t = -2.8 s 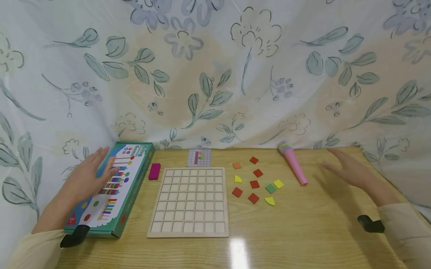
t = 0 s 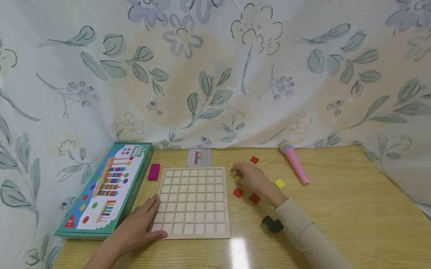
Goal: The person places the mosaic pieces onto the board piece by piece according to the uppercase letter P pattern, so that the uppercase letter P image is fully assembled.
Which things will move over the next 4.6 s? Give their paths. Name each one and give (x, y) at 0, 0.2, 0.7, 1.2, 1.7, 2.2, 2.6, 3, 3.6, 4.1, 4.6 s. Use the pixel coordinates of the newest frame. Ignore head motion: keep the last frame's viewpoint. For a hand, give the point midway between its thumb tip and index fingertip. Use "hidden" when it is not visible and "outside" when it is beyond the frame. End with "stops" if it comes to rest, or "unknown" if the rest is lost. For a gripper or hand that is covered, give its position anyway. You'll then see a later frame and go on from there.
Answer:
yellow quarter-circle tile: (238, 179) (236, 179) (228, 177) (207, 181) (201, 179) stops
orange square tile: (237, 165) (237, 165) (237, 165) (237, 165) (237, 165) (237, 165) (237, 165) (237, 165) (236, 165) (230, 165) (204, 172)
right hand: (237, 178) (234, 177) (225, 172) (204, 177) (198, 176) (198, 178) (212, 168) (236, 164) (236, 165) (225, 165) (201, 170)

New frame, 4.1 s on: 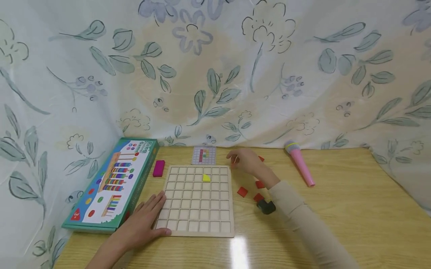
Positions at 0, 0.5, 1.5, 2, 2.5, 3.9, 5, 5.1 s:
orange square tile: (235, 164) (209, 171) (198, 178) stops
red square tile: (261, 158) (261, 158) (261, 158) (261, 158) (261, 158) (244, 164) (190, 177) (190, 176)
right hand: (230, 164) (206, 168) (195, 175) (209, 164) (254, 154) (243, 160) (187, 172) (187, 173)

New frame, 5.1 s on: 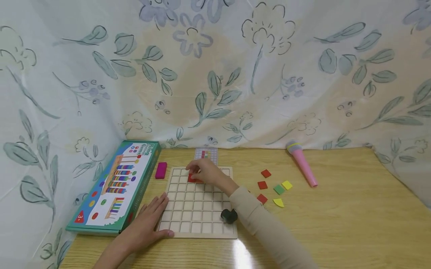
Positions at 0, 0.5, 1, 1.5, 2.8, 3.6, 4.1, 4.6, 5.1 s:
red square tile: (266, 173) (266, 173) (266, 173) (266, 173) (264, 175) (226, 174) (203, 180) (190, 187) (190, 187)
right hand: (189, 174) (190, 176) (222, 165) (260, 169) (266, 171) (226, 171) (202, 177) (187, 184) (189, 184)

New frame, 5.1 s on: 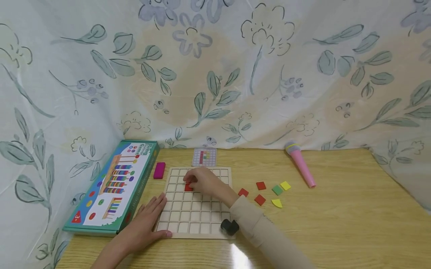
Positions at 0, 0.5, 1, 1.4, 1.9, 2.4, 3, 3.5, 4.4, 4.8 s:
red square tile: (261, 185) (260, 185) (260, 184) (260, 186) (242, 181) (209, 186) (188, 193) stops
right hand: (187, 184) (227, 173) (258, 183) (257, 185) (238, 179) (204, 185) (183, 191) (184, 194) (238, 186) (241, 191)

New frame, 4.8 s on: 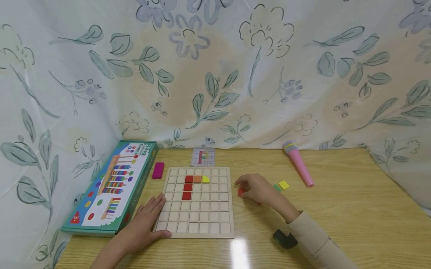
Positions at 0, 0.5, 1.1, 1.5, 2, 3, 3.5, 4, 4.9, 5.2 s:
red square tile: (241, 192) (236, 189) (207, 192) (187, 201) (186, 205) stops
red square tile: (258, 200) (258, 200) (258, 200) (258, 200) (258, 200) (257, 199) (257, 199) (250, 200) (193, 208) (184, 213)
right hand: (240, 192) (235, 186) (204, 189) (185, 198) (183, 204) (233, 189) (256, 197) (250, 197) (190, 207) (181, 210)

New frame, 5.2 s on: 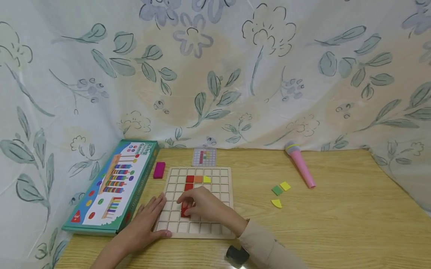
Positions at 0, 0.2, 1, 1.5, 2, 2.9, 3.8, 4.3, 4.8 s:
green square tile: (277, 190) (277, 190) (277, 190) (277, 190) (277, 190) (276, 190) (244, 188) (220, 190) (198, 195)
right hand: (182, 209) (181, 212) (181, 213) (183, 214) (225, 193) (276, 190) (243, 185) (217, 187) (197, 190)

